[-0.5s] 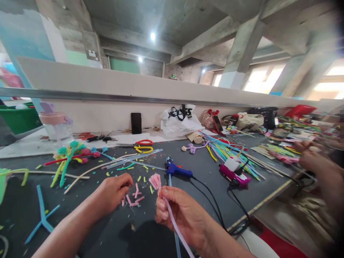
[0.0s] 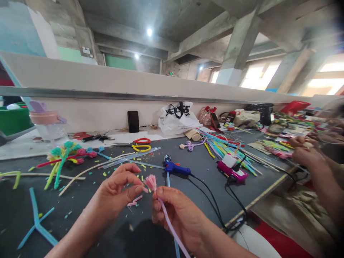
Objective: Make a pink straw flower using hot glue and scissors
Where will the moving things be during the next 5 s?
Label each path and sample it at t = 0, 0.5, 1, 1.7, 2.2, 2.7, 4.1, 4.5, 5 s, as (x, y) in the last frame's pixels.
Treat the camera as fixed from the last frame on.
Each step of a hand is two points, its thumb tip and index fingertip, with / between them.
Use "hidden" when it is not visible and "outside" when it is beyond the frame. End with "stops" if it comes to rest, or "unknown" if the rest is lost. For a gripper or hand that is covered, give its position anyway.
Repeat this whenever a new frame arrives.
pink straw flower with stem: (157, 194) (154, 198) (153, 199) (153, 199) (153, 199) (158, 194) (152, 201) stops
left hand: (142, 186)/(140, 190) (143, 187)/(142, 192) (144, 186)/(142, 190) (143, 186)/(143, 189) (145, 188)/(144, 183) (119, 176)/(119, 178) (142, 188)/(140, 182) (146, 186)/(141, 187) (144, 185)/(138, 187)
right hand: (156, 191)/(157, 196) (153, 198)/(154, 203) (153, 200)/(154, 204) (154, 202)/(155, 206) (154, 203)/(156, 204) (157, 191)/(158, 195) (152, 201)/(152, 207) stops

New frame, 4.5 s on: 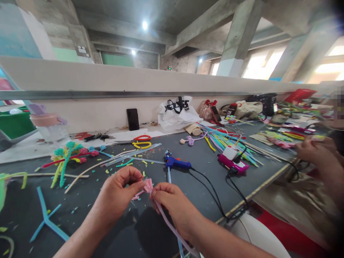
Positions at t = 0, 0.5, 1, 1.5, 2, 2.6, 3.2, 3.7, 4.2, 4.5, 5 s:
pink straw flower with stem: (153, 196) (153, 196) (152, 196) (153, 195) (155, 192) (154, 194) (175, 197) (158, 186) (168, 179) (165, 179) (153, 180)
left hand: (147, 181)/(142, 181) (145, 180)/(139, 182) (143, 181)/(138, 185) (143, 180)/(142, 182) (144, 180)/(139, 169) (148, 182)/(145, 167) (142, 189)/(147, 171) (159, 185)/(164, 177) (136, 156)/(133, 163) (163, 176)/(164, 180) (156, 178)/(156, 177)
right hand: (152, 195)/(155, 202) (152, 196)/(154, 202) (152, 195)/(152, 199) (152, 195)/(153, 198) (154, 193)/(155, 195) (154, 194)/(154, 195) (177, 198)/(172, 199) (158, 186)/(158, 190) (166, 175)/(169, 180) (164, 175)/(167, 181) (157, 180)/(159, 183)

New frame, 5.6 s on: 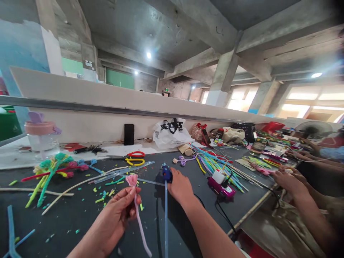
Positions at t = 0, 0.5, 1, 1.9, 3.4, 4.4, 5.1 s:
pink straw flower with stem: (135, 193) (134, 190) (134, 190) (134, 190) (127, 190) (148, 205) (150, 205)
blue hot glue gun: (168, 174) (171, 191) (169, 193) (165, 198) (166, 183) (169, 183) (169, 183)
left hand: (138, 190)/(140, 190) (137, 188)/(138, 190) (137, 188)/(136, 191) (138, 188)/(138, 192) (132, 186)/(132, 188) (150, 204)/(152, 213) (116, 215)/(117, 222)
right hand: (171, 182)/(169, 170) (159, 197)/(160, 193) unknown

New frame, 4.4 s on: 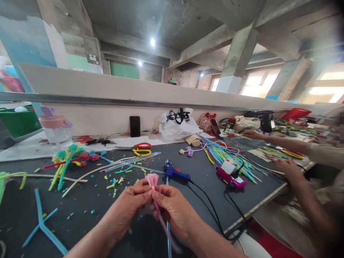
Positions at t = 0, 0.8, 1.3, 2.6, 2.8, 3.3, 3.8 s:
short pink straw piece: hidden (132, 197) (137, 180) (146, 186) stops
left hand: (156, 192)/(159, 200) (125, 200)/(127, 206) (138, 183)/(138, 181) (144, 180)/(144, 186) stops
right hand: (151, 193)/(151, 197) (154, 191)/(153, 189) (155, 191)/(154, 191) (149, 198)/(149, 196) stops

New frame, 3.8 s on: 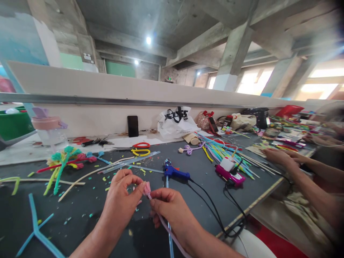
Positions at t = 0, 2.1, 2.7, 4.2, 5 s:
pink straw flower with stem: (151, 199) (155, 193) (157, 193) (156, 193) (157, 189)
left hand: (143, 182)/(143, 186) (160, 191)/(165, 192) (162, 193)/(160, 209) (157, 188)/(162, 207) (155, 193)/(156, 187)
right hand: (148, 201)/(148, 198) (149, 197)/(159, 200) (158, 195)/(157, 186) (158, 192)/(157, 189) (157, 194)/(155, 190)

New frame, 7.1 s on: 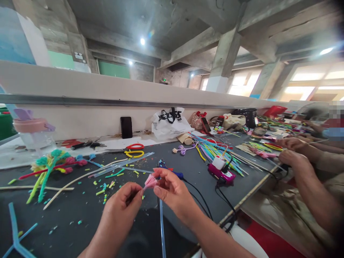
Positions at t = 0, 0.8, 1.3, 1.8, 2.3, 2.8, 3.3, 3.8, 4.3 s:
pink straw flower with stem: (147, 186) (150, 190) (149, 191) (146, 188) (148, 190) (147, 189) (141, 188) (138, 186) (135, 183)
left hand: (144, 192)/(144, 194) (145, 194)/(146, 200) (144, 195)/(146, 200) (144, 189)/(144, 195) (146, 191)/(145, 198) (145, 190)/(145, 196) (143, 186)/(141, 194) (142, 186)/(136, 194) (137, 177)/(141, 181)
right hand: (154, 189)/(153, 172) (151, 188)/(152, 180) (150, 188)/(152, 181) (152, 190)/(150, 176) (152, 190)/(150, 178) (150, 193)/(149, 176) (161, 177)/(161, 183) (157, 185)/(161, 191) (160, 179)/(164, 201)

